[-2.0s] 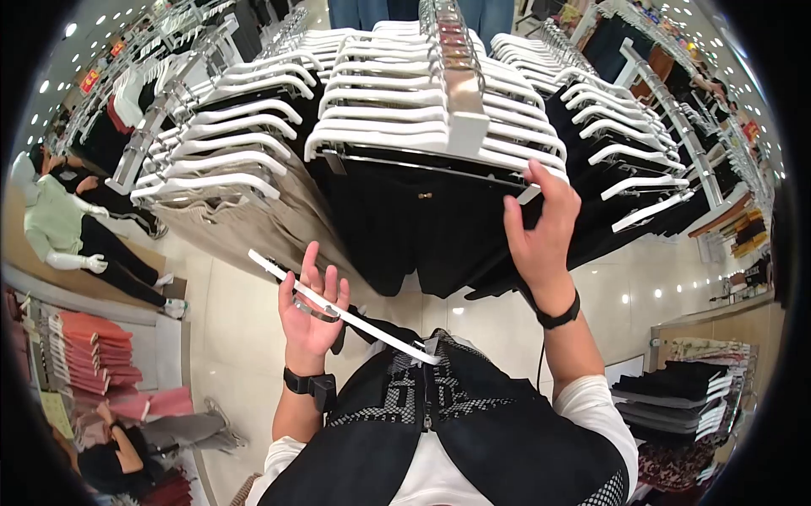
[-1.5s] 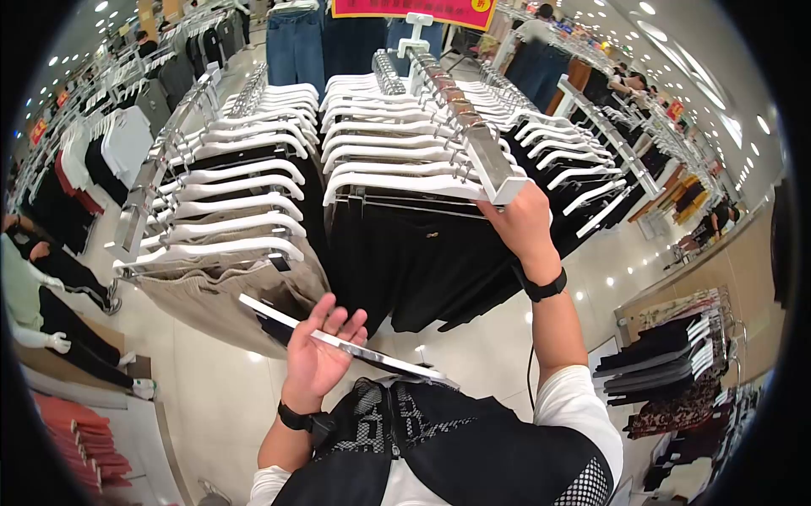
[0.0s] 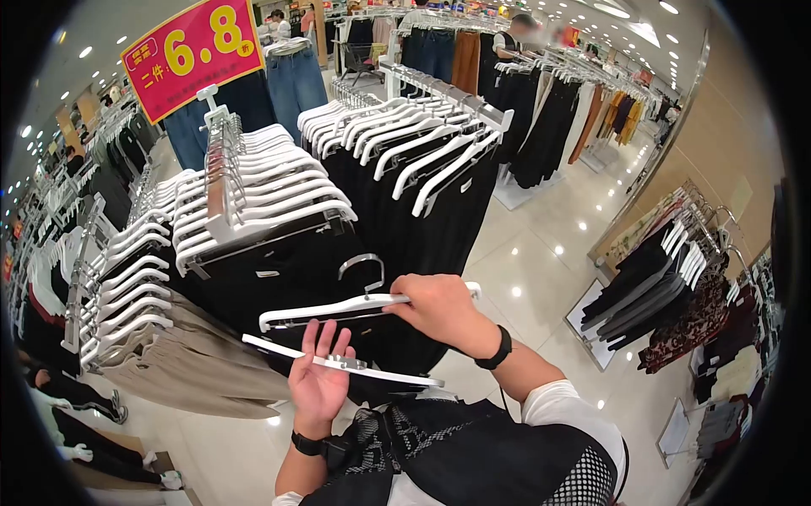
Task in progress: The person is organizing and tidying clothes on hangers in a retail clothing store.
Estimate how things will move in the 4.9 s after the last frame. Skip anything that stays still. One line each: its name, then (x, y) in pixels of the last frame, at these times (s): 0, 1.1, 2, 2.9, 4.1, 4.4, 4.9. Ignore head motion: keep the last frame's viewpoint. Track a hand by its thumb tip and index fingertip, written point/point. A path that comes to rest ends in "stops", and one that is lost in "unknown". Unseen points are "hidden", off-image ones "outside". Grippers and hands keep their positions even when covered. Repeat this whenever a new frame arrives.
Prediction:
black trousers with white label and paper tag on white hanger: (361, 379) (356, 390) (227, 303) (276, 296) (286, 302) stops
black trousers with gold emblem on white hanger: (370, 329) (348, 367) (296, 263) (262, 252) stops
left hand: (306, 353)/(315, 322) (319, 376)/(308, 351) (228, 271)/(220, 227) (218, 287)/(236, 261) (200, 314)/(195, 299) (203, 318)/(189, 291) (226, 388)/(206, 370)
right hand: (389, 308)/(401, 296) (394, 380)/(373, 349) (304, 239)/(303, 231) (288, 245)/(278, 238) (317, 266)/(309, 226) (321, 266)/(310, 225) (337, 264)/(327, 221)

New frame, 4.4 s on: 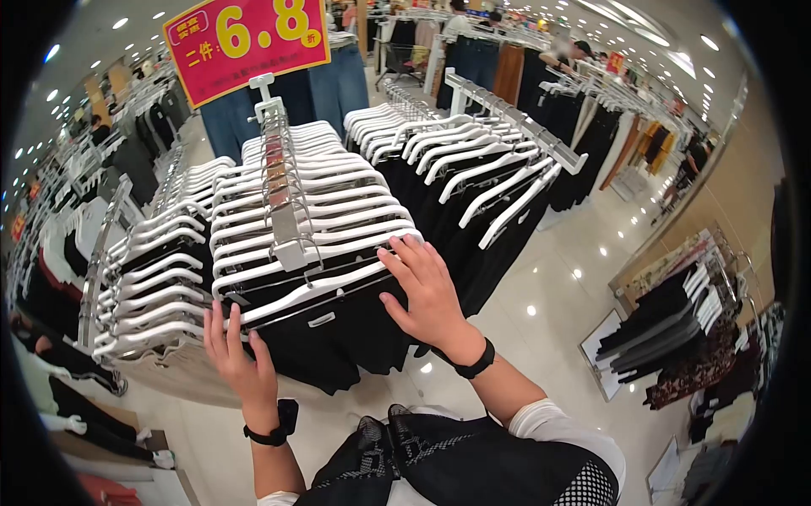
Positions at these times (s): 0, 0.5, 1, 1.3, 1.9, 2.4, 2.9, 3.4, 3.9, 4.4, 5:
black trousers with white label and paper tag on white hanger: (332, 324) (332, 321) (326, 322) (326, 322) (326, 322) (320, 326) (314, 326) (330, 317) (342, 316) stops
left hand: (246, 336)/(233, 306) (265, 409)/(245, 389) (289, 432)/(283, 422) (292, 426)/(285, 416) (276, 387)/(242, 366) (259, 369)/(240, 336) (244, 351)/(230, 321) (244, 315)/(245, 296) (258, 316)/(255, 304) (265, 323)/(258, 313) (265, 325)/(259, 314)
right hand: (387, 294)/(383, 252) (401, 292)/(400, 249) (401, 289)/(396, 249) (402, 288)/(395, 248) (404, 281)/(399, 244) (390, 295)/(398, 255) (395, 323)/(409, 280) (408, 286)/(406, 242) (405, 279)/(395, 241) stops

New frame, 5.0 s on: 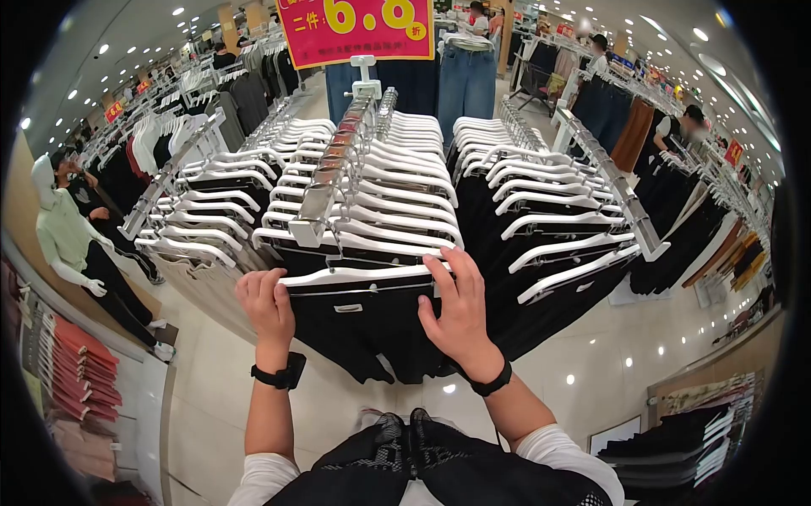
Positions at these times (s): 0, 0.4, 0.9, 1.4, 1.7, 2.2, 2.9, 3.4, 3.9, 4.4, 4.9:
black trousers with white label and paper tag on white hanger: (357, 311) (359, 311) (358, 312) (360, 313) (358, 313) (359, 313) (357, 311) (357, 310) (354, 304) (331, 293) (324, 289)
left hand: (281, 283)/(282, 271) (281, 282)/(283, 272) (281, 282)/(282, 273) (281, 283)/(282, 274) (282, 284)/(283, 274) (280, 284)/(281, 274) (280, 284)/(282, 273) (281, 284)/(282, 272) (284, 276)/(286, 262) (272, 270)/(268, 243) (268, 257)/(260, 219)
right hand: (429, 298)/(427, 258) (430, 299)/(429, 258) (432, 298)/(429, 258) (440, 299)/(430, 257) (438, 298)/(429, 256) (435, 297)/(428, 256) (432, 295)/(427, 256) (432, 294)/(428, 255) (433, 291)/(428, 255) (408, 282)/(432, 254) (425, 281)/(455, 259)

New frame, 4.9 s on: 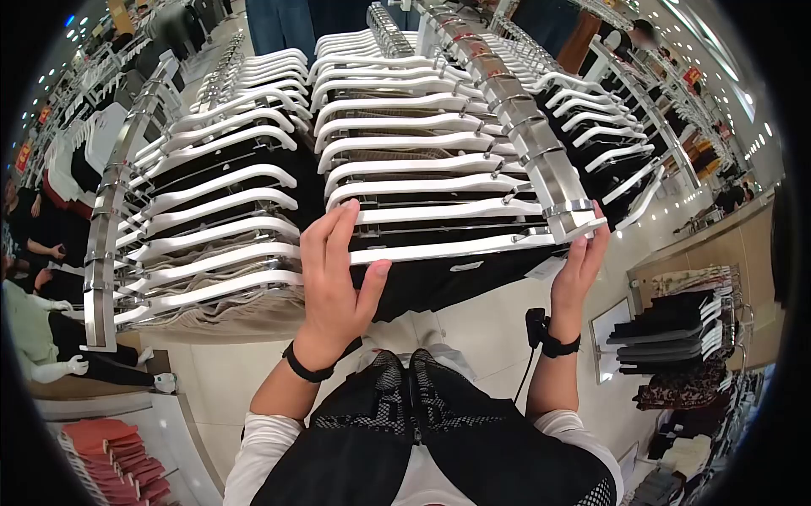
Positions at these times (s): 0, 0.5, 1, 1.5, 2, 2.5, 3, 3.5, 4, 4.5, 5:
black trousers with white label and paper tag on white hanger: (463, 271) (465, 280) (471, 283) (470, 283) (468, 281) (463, 277) (476, 283) (474, 325) (450, 315) (463, 314) (474, 345)
left hand: (387, 260)/(350, 204) (389, 297)/(351, 255) (389, 319)/(375, 306) (391, 325)/(384, 316) (392, 328)/(384, 319) (383, 319)/(358, 285) (388, 327)/(389, 304) (418, 361)/(430, 310) (427, 324)/(414, 312) (427, 301)/(412, 318) (445, 320)/(442, 303)
right hand: (580, 233)/(592, 205) (568, 237)/(585, 192) (563, 220)/(564, 197) (568, 219)/(564, 198) (561, 212)/(563, 195) (553, 225)/(564, 196) (563, 222)/(563, 213) (520, 288)/(537, 292) (474, 304)/(482, 289) (535, 222)/(554, 202) (572, 222)/(589, 218)

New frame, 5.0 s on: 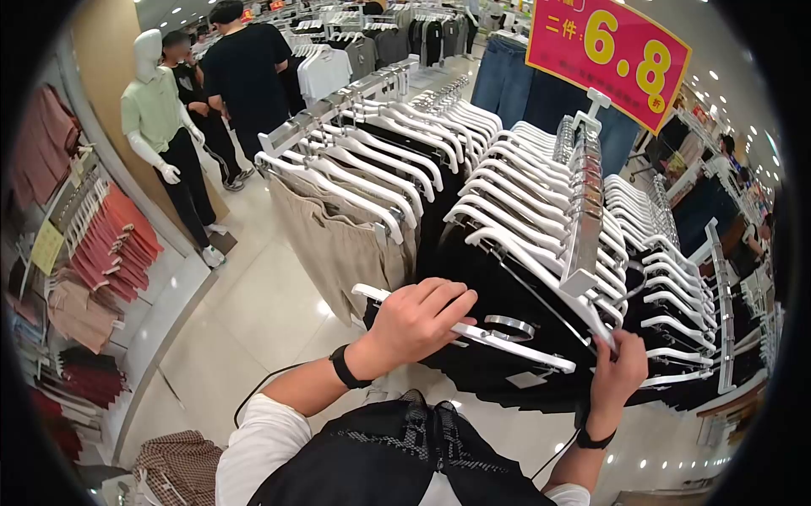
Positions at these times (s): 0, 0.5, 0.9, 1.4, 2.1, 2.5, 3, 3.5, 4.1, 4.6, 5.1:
black trousers with white label and paper tag on white hanger: (466, 348) (477, 381) (444, 370) (387, 347) (397, 342) (423, 348) (442, 353) (461, 353) (465, 368) (475, 366) (496, 375)
black trousers with gold emblem on white hanger: (526, 293) (509, 361) (460, 351) (393, 321) (413, 323) (449, 331) (466, 339) (487, 333) (489, 344) (502, 343) (518, 348)
black trousers with white label on white hanger: (539, 256) (539, 256) (539, 256) (539, 256) (539, 256) (539, 256) (516, 291) (532, 323) (518, 354) (529, 347) (553, 350)
left hand: (463, 318)/(470, 295) (472, 355)/(488, 332) (446, 351)/(458, 322) (393, 330)/(399, 308) (396, 328)/(398, 314) (419, 319)/(419, 308) (434, 328)/(432, 321) (447, 315)/(454, 309) (470, 321)/(488, 313) (480, 316)/(498, 310) (487, 324)/(507, 317)
right hand: (598, 337)/(613, 341) (554, 381)/(569, 375) (498, 389)/(528, 368) (428, 370)/(451, 345) (445, 371)/(453, 358) (560, 337)/(578, 322) (570, 292)/(586, 287) (585, 343)/(599, 348) (529, 381)/(546, 377) (555, 370)/(561, 372) (574, 364)/(580, 365)

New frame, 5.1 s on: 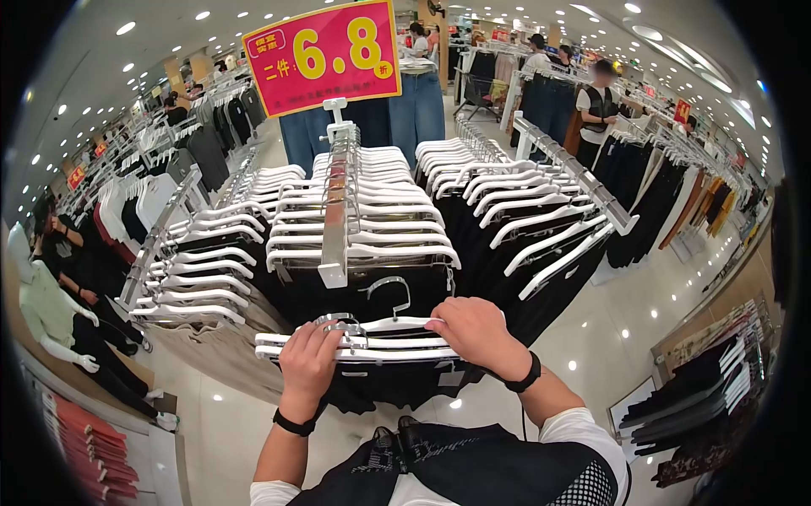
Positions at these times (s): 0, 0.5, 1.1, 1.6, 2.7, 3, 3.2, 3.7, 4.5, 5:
black trousers with white label and paper tag on white hanger: (367, 374) (359, 374) (341, 373) (339, 371) (350, 331) (352, 331) (361, 332) (366, 331) (361, 336) (361, 336)
black trousers with gold emblem on white hanger: (374, 343) (372, 343) (367, 344) (366, 335) (400, 278) (403, 274) (403, 275) (366, 278) stops
black trousers with white label on white hanger: (403, 326) (396, 330) (374, 318) (342, 285) (363, 263) stops
left hand: (331, 342)/(338, 328) (322, 342)/(328, 325) (307, 338)/(310, 323) (309, 326)/(310, 312) (324, 281)/(325, 262) (324, 285)/(323, 262) (331, 289)/(325, 265) (319, 309)/(315, 276) (293, 367)/(277, 340) (196, 351)/(167, 331)
right hand: (428, 325)/(439, 321) (429, 331)/(441, 323) (435, 299)/(446, 294) (388, 269)/(400, 264) (412, 286)/(424, 282) (417, 272)/(427, 271) (415, 274)/(424, 270) (415, 300)/(412, 267) (428, 291)/(418, 269) (445, 289)/(436, 261)

